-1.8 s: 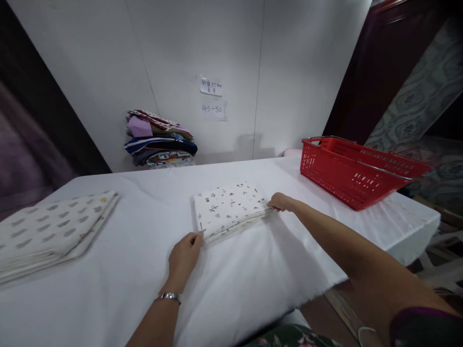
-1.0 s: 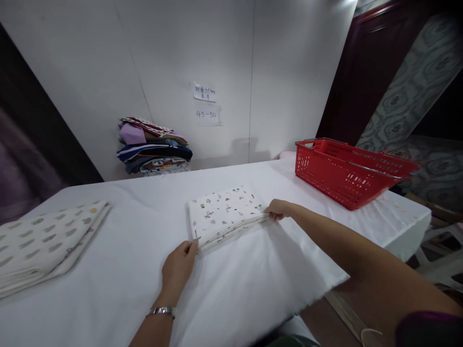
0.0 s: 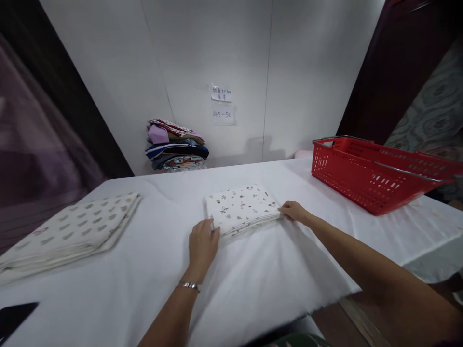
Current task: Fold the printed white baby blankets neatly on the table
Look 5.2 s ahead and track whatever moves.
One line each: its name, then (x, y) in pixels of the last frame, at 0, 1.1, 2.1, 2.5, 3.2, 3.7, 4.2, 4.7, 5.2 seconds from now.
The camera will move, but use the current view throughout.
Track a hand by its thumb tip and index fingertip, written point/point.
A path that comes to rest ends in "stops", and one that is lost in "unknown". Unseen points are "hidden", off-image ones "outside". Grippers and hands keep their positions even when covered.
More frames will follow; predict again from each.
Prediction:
folded white baby blanket with small animal and tree prints: (242, 209) (240, 206) (240, 206) (240, 206) (240, 206) (240, 207) (246, 205) (255, 198) (257, 200)
left hand: (218, 228)/(216, 221) (240, 229)/(243, 235) (231, 214)/(225, 205) (229, 201)/(220, 194) (229, 201)/(220, 195) (217, 206)/(207, 200) (223, 217)/(213, 208) (235, 227)/(238, 223) (220, 210)/(217, 205)
right hand: (279, 208)/(281, 211) (241, 219)/(237, 210) (250, 200)/(251, 192) (247, 198)/(249, 190) (237, 201)/(236, 192) (264, 201)/(263, 194) (271, 199)/(272, 188) (264, 208)/(260, 202) (253, 240)/(245, 225)

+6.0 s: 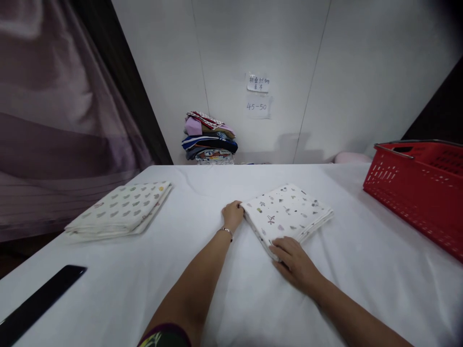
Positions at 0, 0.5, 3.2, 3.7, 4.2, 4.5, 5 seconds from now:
left hand: (240, 208)/(244, 205) (238, 207)/(241, 203) (282, 251)/(293, 240) stops
right hand: (278, 261)/(269, 250) (277, 259)/(269, 251) (322, 204)/(327, 208) (328, 212)/(321, 211) (328, 213)/(326, 218) (331, 216)/(327, 220) (326, 211)/(326, 214)

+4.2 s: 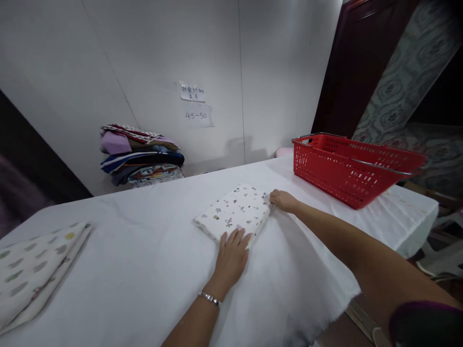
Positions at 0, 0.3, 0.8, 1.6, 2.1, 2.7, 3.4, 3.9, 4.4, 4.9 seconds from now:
folded white baby blanket with small animal and tree prints: (236, 213) (236, 213) (237, 213) (237, 215) (237, 215) (237, 215) (237, 215) (242, 216) (239, 218) (237, 223)
left hand: (245, 249)/(252, 236) (246, 248)/(252, 236) (245, 248)/(253, 236) (243, 253)/(253, 238) (245, 255)/(254, 239) (238, 223)/(231, 212) (228, 219)/(216, 212) (227, 218)/(215, 211) (214, 229)/(204, 215) (240, 243)/(235, 227)
right hand: (274, 201)/(274, 206) (277, 202)/(275, 207) (274, 200)/(274, 202) (251, 206)/(252, 197) (237, 198)/(239, 189) (240, 199)/(240, 191) (233, 198)/(234, 189) (252, 192)/(254, 186) (266, 206)/(267, 204) (262, 237)/(255, 220)

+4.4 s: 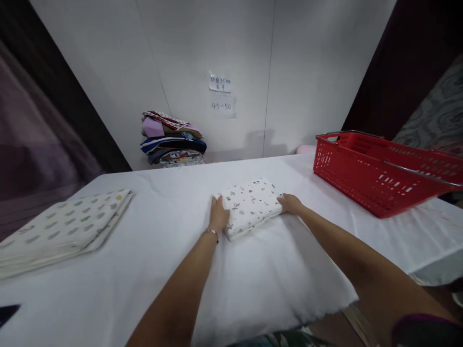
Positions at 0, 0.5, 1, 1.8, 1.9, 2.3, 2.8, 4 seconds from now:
left hand: (227, 211)/(219, 198) (249, 228)/(246, 213) (240, 247)/(238, 227) (216, 235)/(218, 235) (216, 230)/(219, 229) (228, 231)/(231, 225) (238, 212)/(230, 204) (225, 199)/(217, 193)
right hand: (278, 200)/(280, 198) (270, 226)/(266, 210) (270, 234)/(263, 219) (282, 232)/(276, 218) (282, 231)/(276, 218) (283, 232)/(276, 218) (261, 204)/(264, 194) (261, 197)/(264, 189)

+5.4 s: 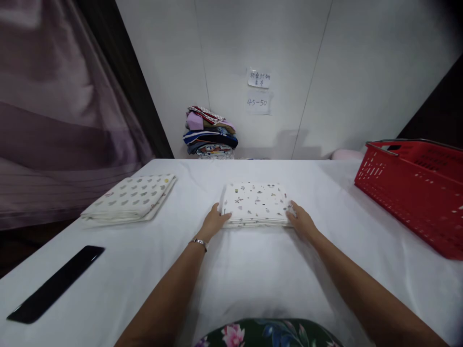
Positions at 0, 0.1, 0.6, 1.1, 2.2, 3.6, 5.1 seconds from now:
folded white baby blanket with small animal and tree prints: (255, 204) (255, 205) (255, 204) (257, 203) (256, 204) (265, 223) (266, 222)
left hand: (231, 213)/(218, 203) (230, 214)/(218, 204) (229, 212)/(218, 204) (230, 206)/(221, 205) (231, 220)/(233, 212) (236, 198)/(235, 197) (249, 201)/(243, 192)
right hand: (288, 212)/(289, 201) (287, 215)/(286, 204) (288, 226)/(280, 215) (263, 227)/(253, 212) (292, 220)/(281, 207) (287, 194)/(287, 184) (285, 202)/(289, 194)

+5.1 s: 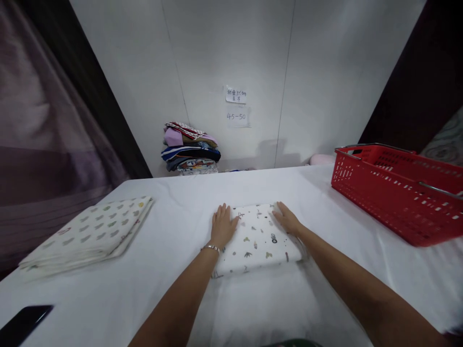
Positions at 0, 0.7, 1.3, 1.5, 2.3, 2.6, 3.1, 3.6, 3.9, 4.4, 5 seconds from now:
folded white baby blanket with small animal and tree prints: (255, 238) (254, 239) (255, 240) (251, 234) (250, 231) (241, 229) (240, 228) (237, 237) (233, 239) stops
left hand: (236, 218)/(229, 208) (224, 214)/(214, 213) (223, 215)/(214, 211) (228, 200)/(220, 192) (222, 211)/(216, 207) (223, 201)/(220, 194) (223, 236)/(210, 227) (208, 250)/(205, 233) (237, 258)/(232, 239) (243, 263)/(240, 247) unknown
right hand: (272, 213)/(275, 204) (281, 224)/(286, 211) (259, 215)/(257, 203) (260, 215)/(262, 207) unknown

